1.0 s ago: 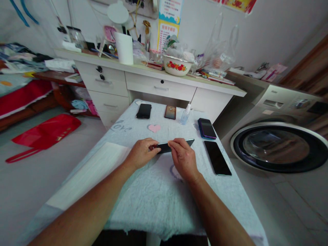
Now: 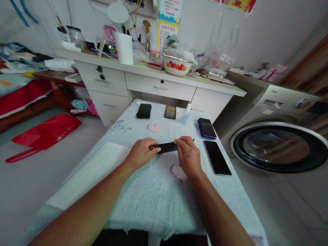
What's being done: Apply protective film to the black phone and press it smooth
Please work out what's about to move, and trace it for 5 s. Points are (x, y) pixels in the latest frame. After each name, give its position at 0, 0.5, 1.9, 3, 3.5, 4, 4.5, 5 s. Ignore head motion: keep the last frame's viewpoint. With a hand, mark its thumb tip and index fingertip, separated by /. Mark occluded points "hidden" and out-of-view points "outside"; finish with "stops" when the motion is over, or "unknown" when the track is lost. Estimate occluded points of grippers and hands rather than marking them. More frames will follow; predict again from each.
right hand: (180, 145)/(173, 141) (181, 144)/(174, 141) (179, 145)/(172, 141) (167, 150)/(159, 145) (177, 147)/(170, 142) (167, 150)/(159, 145) (172, 148)/(164, 144) (166, 151)/(157, 145)

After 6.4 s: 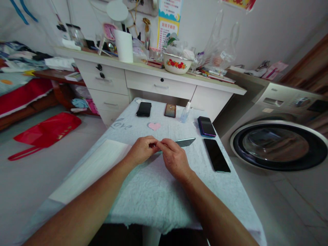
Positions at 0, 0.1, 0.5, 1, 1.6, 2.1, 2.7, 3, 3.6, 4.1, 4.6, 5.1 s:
right hand: (164, 149)/(155, 144) (166, 148)/(157, 143) (173, 145)/(164, 141) (182, 142)/(175, 137) (180, 142)/(173, 137) (177, 142)/(170, 137) (180, 141)/(173, 137) (176, 142)/(169, 138) (186, 139)/(180, 136) (176, 143)/(169, 138) (179, 142)/(172, 138) (181, 141)/(174, 138)

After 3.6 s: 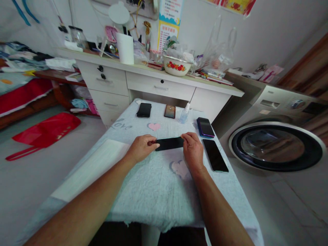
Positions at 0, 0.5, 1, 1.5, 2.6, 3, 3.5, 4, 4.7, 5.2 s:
right hand: (186, 139)/(180, 136) (176, 143)/(169, 138) (178, 142)/(171, 138) (180, 141)/(174, 138) (178, 142)/(171, 138) (180, 141)/(173, 138) (174, 143)/(167, 139) (178, 142)/(171, 138) (175, 143)/(168, 139) (179, 141)/(172, 138)

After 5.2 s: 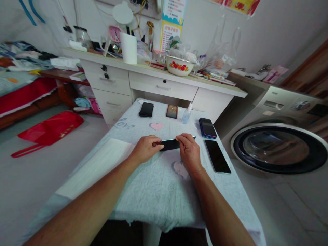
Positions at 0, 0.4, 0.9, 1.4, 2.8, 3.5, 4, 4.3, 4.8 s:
right hand: (182, 141)/(175, 138) (188, 139)/(182, 137) (189, 139)/(183, 137) (179, 142)/(172, 138) (187, 138)/(183, 136) (191, 137)/(187, 136) (192, 136)/(188, 136) (192, 137)/(188, 136) (194, 136)/(190, 135)

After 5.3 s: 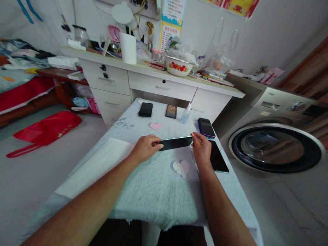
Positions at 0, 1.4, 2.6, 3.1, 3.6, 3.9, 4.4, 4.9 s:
black smartphone with silver-blue edges: (173, 143) (174, 142) (175, 139) (180, 137) (177, 138) (175, 140) (170, 140) (170, 139)
left hand: (162, 146)/(161, 148) (162, 145)/(158, 149) (161, 142)/(162, 141) (164, 142)/(165, 139) (163, 144)/(165, 143) (170, 143)/(170, 139) (168, 141)/(170, 138) (167, 140)/(168, 138)
right hand: (193, 135)/(192, 134) (192, 139)/(189, 139) (194, 136)/(193, 134) (202, 134)/(198, 131) (196, 137)/(191, 131) (190, 140)/(182, 133) (179, 143)/(171, 136) (179, 143)/(172, 135)

